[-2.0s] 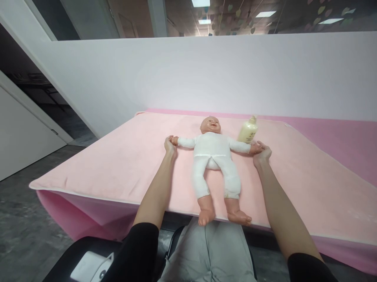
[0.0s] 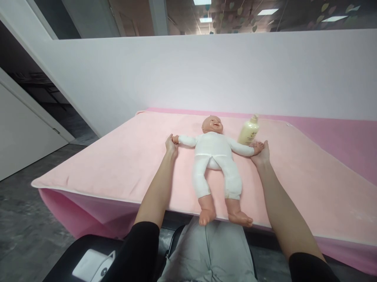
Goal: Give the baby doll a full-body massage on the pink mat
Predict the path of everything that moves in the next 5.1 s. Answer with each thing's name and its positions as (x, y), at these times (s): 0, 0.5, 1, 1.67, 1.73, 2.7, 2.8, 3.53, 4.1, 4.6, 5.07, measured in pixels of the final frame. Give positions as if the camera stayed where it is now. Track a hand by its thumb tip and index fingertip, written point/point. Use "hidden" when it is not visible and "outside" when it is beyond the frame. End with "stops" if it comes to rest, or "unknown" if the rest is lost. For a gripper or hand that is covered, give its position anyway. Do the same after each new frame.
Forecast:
right hand: (267, 138)/(260, 146) (266, 143)/(257, 141) (261, 143)/(261, 144) (266, 145)/(260, 142) (265, 145)/(261, 142) unknown

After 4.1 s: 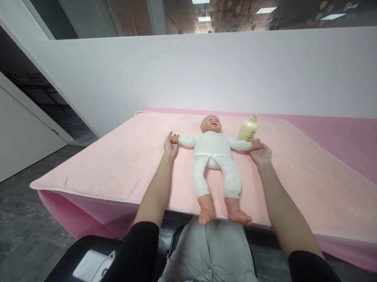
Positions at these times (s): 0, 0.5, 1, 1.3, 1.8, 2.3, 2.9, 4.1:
left hand: (173, 138)/(171, 131) (169, 135)/(169, 132) (167, 139)/(168, 132) (170, 138)/(169, 132) (169, 135)/(169, 132) (169, 138)/(169, 132) (171, 136)/(169, 133) (164, 136)/(165, 134)

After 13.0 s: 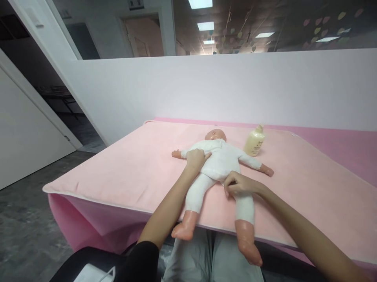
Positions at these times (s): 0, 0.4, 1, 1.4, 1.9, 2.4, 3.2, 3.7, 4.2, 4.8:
left hand: (210, 153)/(202, 157) (211, 152)/(213, 145) (209, 152)/(211, 146) (209, 152)/(211, 146) (213, 150)/(216, 147) (217, 168)/(221, 157) (217, 165)/(220, 162) (214, 149)/(216, 148) (218, 159)/(218, 156) (218, 159)/(217, 158)
right hand: (229, 190)/(230, 198) (236, 158)/(231, 161) (235, 160)/(231, 163) (223, 179)/(223, 165) (224, 170)/(225, 173) (223, 171)/(225, 173) (226, 163)/(224, 156) (226, 160)/(225, 161) (227, 161)/(225, 162) (221, 154)/(220, 149)

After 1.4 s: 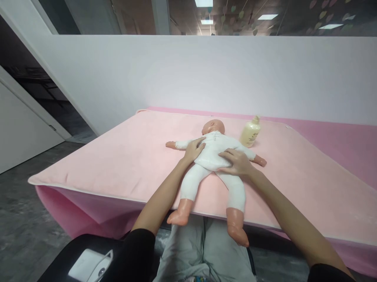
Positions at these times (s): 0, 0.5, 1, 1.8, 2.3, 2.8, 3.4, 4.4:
left hand: (204, 144)/(206, 138) (208, 141)/(211, 138) (212, 159)/(217, 148) (213, 157)/(215, 153) (210, 141)/(212, 139) (214, 150)/(213, 148) (213, 151)/(212, 150) (212, 141)/(210, 134)
right hand: (218, 170)/(218, 157) (219, 162)/(220, 164) (218, 162)/(219, 164) (221, 155)/(220, 148) (222, 151)/(220, 152) (222, 153)/(220, 153) (217, 146)/(216, 140) (217, 145)/(217, 145)

